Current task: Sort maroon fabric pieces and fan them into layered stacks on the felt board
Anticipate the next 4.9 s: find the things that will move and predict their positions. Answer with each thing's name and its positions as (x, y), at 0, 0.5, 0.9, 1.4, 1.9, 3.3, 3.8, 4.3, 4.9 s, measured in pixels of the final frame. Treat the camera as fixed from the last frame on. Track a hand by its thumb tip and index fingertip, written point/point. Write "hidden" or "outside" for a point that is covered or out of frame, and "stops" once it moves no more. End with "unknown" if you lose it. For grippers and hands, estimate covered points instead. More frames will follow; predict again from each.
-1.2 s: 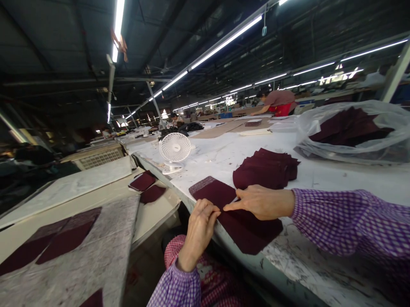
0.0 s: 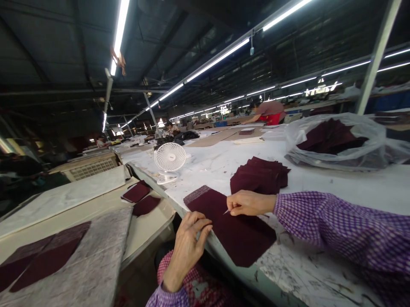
maroon fabric piece: (245, 237) (254, 188) (258, 182) (255, 187) hidden hidden hidden hidden hidden
maroon fabric piece: (205, 201) (205, 201) (208, 201) (205, 199) (205, 200) (240, 232) (244, 226) stops
left hand: (210, 225)/(213, 224) (210, 223)/(213, 225) (221, 220)/(217, 216) (207, 207)/(209, 209) (208, 202)/(205, 206) (229, 216)/(230, 214) (228, 205)/(234, 205) stops
right hand: (233, 215)/(233, 213) (248, 172)/(249, 175) (256, 168)/(258, 170) (231, 180)/(230, 184) (215, 195)/(208, 194) (237, 207)/(227, 196) (244, 194)/(240, 198) (242, 197)/(242, 201) (244, 199)/(235, 202)

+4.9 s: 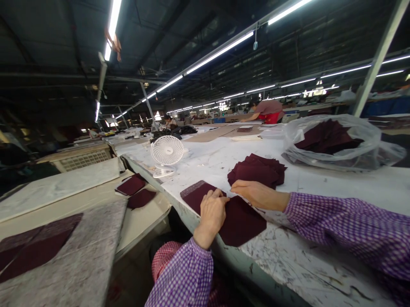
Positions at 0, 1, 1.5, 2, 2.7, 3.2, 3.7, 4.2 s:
maroon fabric piece: (242, 221) (237, 223) (237, 224) (236, 221) (253, 178) hidden hidden hidden
maroon fabric piece: (196, 194) (196, 194) (196, 194) (196, 194) (202, 192) (201, 192) (177, 190) (181, 189)
left hand: (225, 199)/(232, 202) (209, 207)/(213, 209) (204, 207)/(207, 210) (206, 205)/(207, 207) (213, 204)/(215, 205) (200, 195)/(201, 198) (150, 192)/(151, 194) (171, 187)/(169, 195)
right hand: (242, 194)/(233, 197) (239, 201)/(217, 204) (230, 202)/(208, 208) (229, 203)/(226, 201) (255, 163)/(253, 163) (212, 191)/(212, 194) (204, 198)/(202, 191) (202, 196)/(199, 188)

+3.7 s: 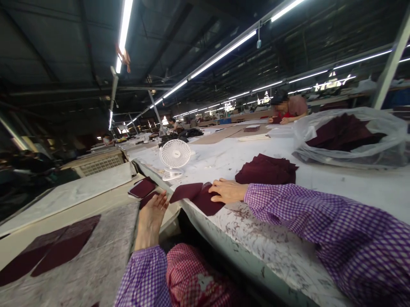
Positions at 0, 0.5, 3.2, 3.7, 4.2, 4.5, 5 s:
maroon fabric piece: (186, 192) (190, 191) (166, 200) (206, 216) (188, 207) (178, 202) (214, 211)
maroon fabric piece: (208, 200) (208, 200) (211, 196) (217, 188) (219, 194) (207, 193) (207, 193)
left hand: (160, 194)/(161, 196) (180, 189)/(178, 197) (151, 185)/(157, 187) (205, 192)/(203, 198) unknown
right hand: (212, 199)/(210, 193) (210, 197)/(207, 190) (208, 178)/(211, 178) (208, 175)/(215, 176) (215, 188)/(212, 186) (206, 181)/(208, 190) (217, 202)/(220, 205)

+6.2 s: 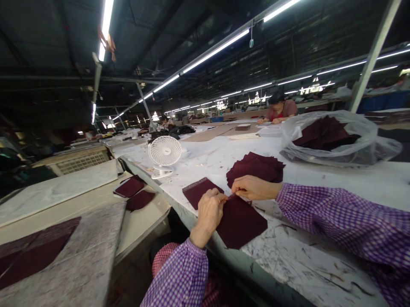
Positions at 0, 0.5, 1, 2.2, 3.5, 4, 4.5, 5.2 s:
maroon fabric piece: (241, 222) (240, 222) (241, 222) (237, 225) (248, 181) hidden hidden hidden
maroon fabric piece: (199, 191) (199, 191) (199, 191) (199, 191) (201, 189) (171, 187) (180, 193) (237, 218)
left hand: (224, 199)/(228, 201) (225, 199)/(231, 203) (225, 200)/(231, 203) (203, 209)/(207, 211) (201, 194)/(204, 197) (170, 190)/(171, 184) (181, 195)/(181, 199) (226, 195)/(229, 194)
right hand: (239, 192)/(236, 195) (237, 196)/(237, 198) (235, 196)/(229, 201) (228, 203)/(210, 208) (232, 169)/(231, 172) (207, 191)/(207, 188) unknown

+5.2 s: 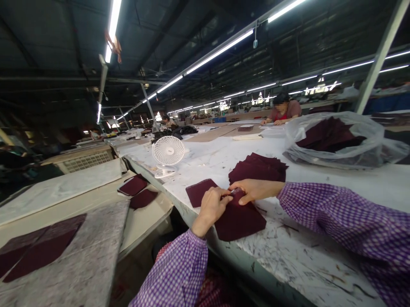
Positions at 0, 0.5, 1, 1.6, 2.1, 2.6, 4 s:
maroon fabric piece: (200, 192) (200, 192) (200, 192) (200, 192) (200, 192) (200, 192) (233, 212)
left hand: (228, 195)/(231, 194) (229, 199)/(235, 198) (227, 197)/(237, 199) (222, 199)/(228, 202) (214, 203)/(219, 206) (209, 206)/(214, 209) (234, 227)/(239, 231)
right hand: (240, 201)/(228, 192) (243, 190)/(239, 193) (244, 193)/(243, 197) (241, 198)/(234, 202) (241, 199)/(222, 203) (234, 201)/(213, 205) (232, 195)/(230, 191)

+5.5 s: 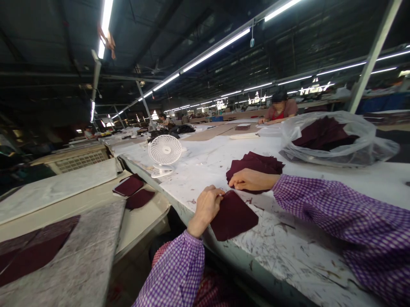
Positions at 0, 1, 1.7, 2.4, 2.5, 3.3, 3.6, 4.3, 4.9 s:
maroon fabric piece: (233, 216) (235, 216) (231, 217) (230, 220) (230, 220) (229, 218) (230, 217) (217, 228) (213, 242)
left hand: (221, 197)/(226, 196) (223, 198)/(228, 200) (209, 202)/(214, 204) (205, 204)/(209, 207) (203, 205)/(207, 205) (201, 207)/(203, 206) (202, 209)/(203, 208) (198, 207)/(198, 206) (197, 213)/(197, 218)

